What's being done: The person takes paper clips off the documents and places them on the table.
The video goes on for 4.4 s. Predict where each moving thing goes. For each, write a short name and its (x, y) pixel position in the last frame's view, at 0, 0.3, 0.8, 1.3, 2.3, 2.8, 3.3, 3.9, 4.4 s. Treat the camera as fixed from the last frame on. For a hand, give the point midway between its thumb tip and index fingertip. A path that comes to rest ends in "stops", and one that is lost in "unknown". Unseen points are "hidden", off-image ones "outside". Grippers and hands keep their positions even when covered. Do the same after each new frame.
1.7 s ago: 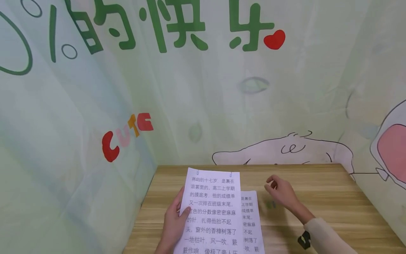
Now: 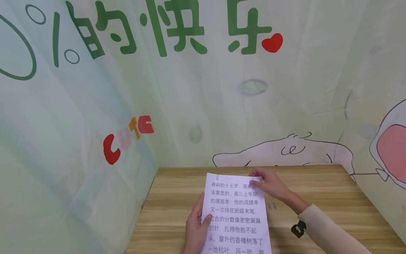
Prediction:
purple paper clip: (252, 179) (254, 179) (253, 180) (253, 180) (255, 177) (256, 176) (258, 175) (261, 173) (265, 176)
right hand: (241, 179) (242, 180) (243, 180) (243, 180) (244, 177) (245, 176) (248, 175) (251, 172) (257, 174)

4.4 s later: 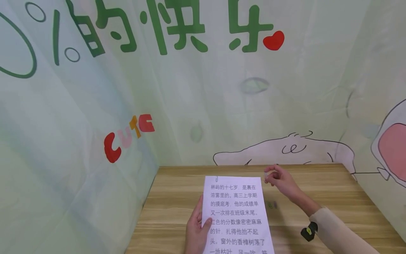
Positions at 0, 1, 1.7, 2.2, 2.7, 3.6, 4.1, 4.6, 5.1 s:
purple paper clip: (266, 174) (277, 184) (282, 192) (281, 199) (280, 203) stops
right hand: (257, 173) (268, 182) (273, 191) (273, 197) (272, 202) (270, 202) (270, 201) (267, 189) (256, 181)

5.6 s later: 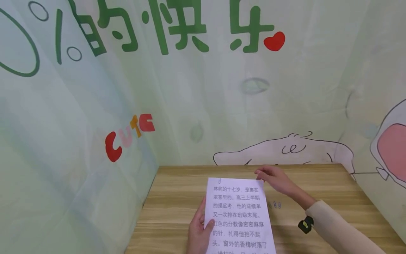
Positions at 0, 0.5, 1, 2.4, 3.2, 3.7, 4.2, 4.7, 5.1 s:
printed white document: (238, 218) (243, 219) (246, 218) (251, 220) stops
green paper clip: (219, 181) (224, 182) (228, 183) (232, 186) (233, 184) (234, 184) (234, 182) (235, 179) (239, 177)
left hand: (202, 207) (207, 209) (209, 209) (213, 212) stops
right hand: (247, 172) (236, 174) (228, 177) (222, 187) (223, 184) (224, 185) (224, 182) (225, 179) (230, 177)

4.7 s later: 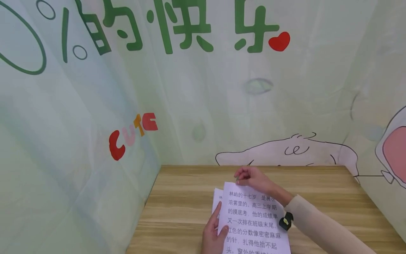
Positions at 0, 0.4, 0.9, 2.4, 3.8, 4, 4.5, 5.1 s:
printed white document: (254, 220) (252, 221) (249, 220) (243, 221) (237, 221) (235, 221) (230, 223) (216, 221)
green paper clip: (237, 179) (242, 178) (254, 176) (280, 184) (286, 201) (286, 203) (286, 205) (287, 206)
left hand: (217, 213) (215, 213) (213, 212) (207, 212) (202, 213) (200, 214) (196, 217) (185, 212)
right hand: (228, 179) (233, 177) (245, 174) (270, 182) (278, 201) (278, 203) (277, 205) (279, 200)

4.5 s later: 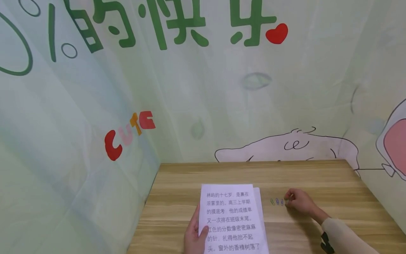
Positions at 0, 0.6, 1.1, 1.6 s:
printed white document: (230, 220) (216, 219) (202, 221) (193, 221)
left hand: (196, 215) (185, 210) (174, 211) (167, 210)

